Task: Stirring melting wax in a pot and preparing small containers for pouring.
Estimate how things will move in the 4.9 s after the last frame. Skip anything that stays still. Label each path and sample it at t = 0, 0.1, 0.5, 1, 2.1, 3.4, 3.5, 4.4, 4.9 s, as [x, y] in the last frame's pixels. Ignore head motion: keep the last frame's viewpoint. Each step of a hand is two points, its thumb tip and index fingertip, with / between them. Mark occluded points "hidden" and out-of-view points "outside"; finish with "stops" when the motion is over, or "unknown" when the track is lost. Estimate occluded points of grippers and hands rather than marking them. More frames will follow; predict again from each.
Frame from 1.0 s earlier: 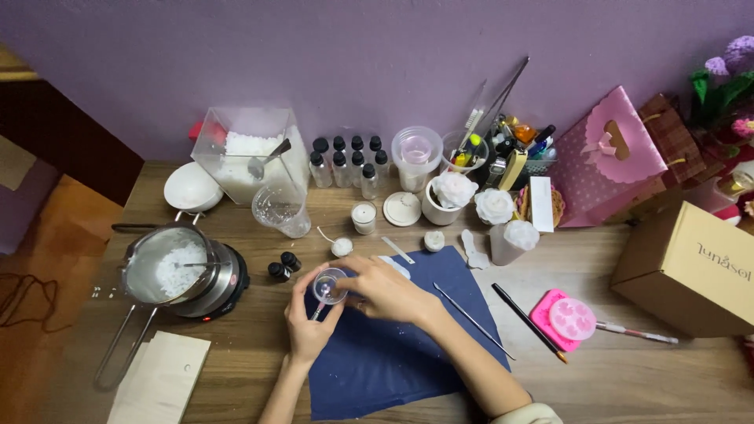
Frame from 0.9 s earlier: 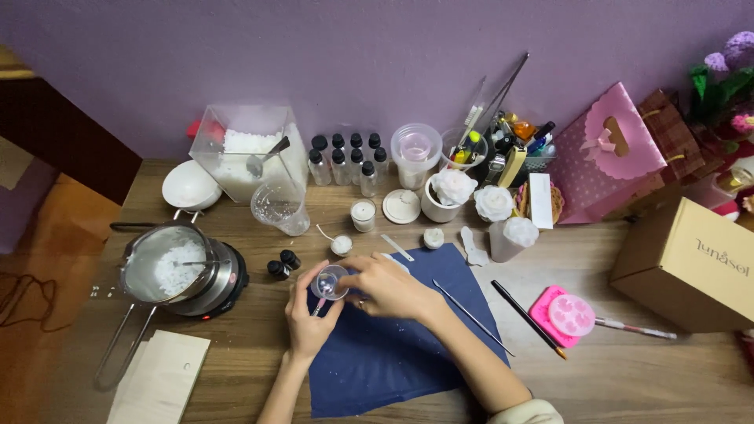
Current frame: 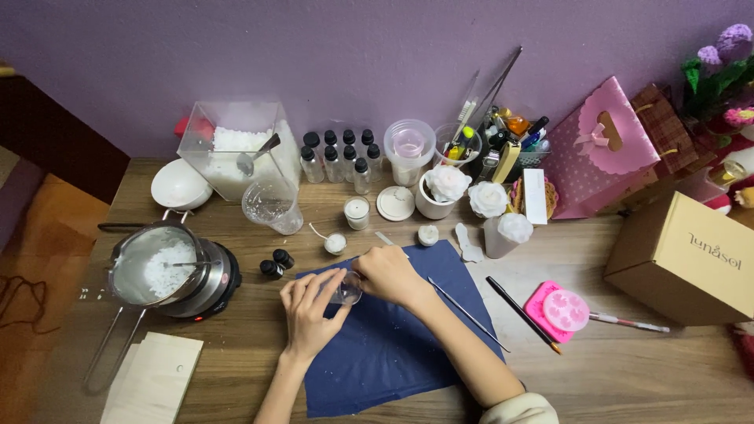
left hand: [349, 294]/[344, 273] [354, 296]/[339, 271] [356, 303]/[335, 267] [357, 303]/[336, 265] [352, 300]/[341, 295] [349, 300]/[343, 298] [348, 300]/[342, 299] [329, 282]/[324, 290] [316, 287]/[317, 298]
right hand: [352, 276]/[369, 277] [351, 277]/[367, 274] [360, 273]/[360, 276] [364, 278]/[355, 282] [345, 283]/[345, 274] [346, 284]/[354, 285] [348, 285]/[354, 287] [341, 298]/[342, 287] [329, 292]/[337, 286]

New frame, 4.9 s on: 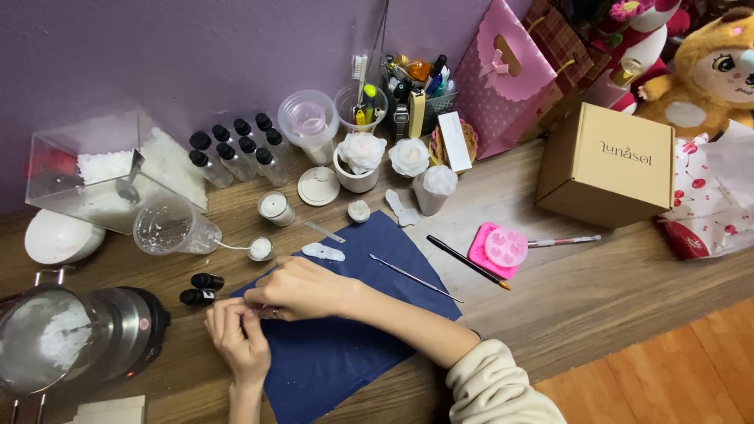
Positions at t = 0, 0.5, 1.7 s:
left hand: [246, 309]/[254, 318] [239, 306]/[246, 319] [255, 311]/[256, 293]

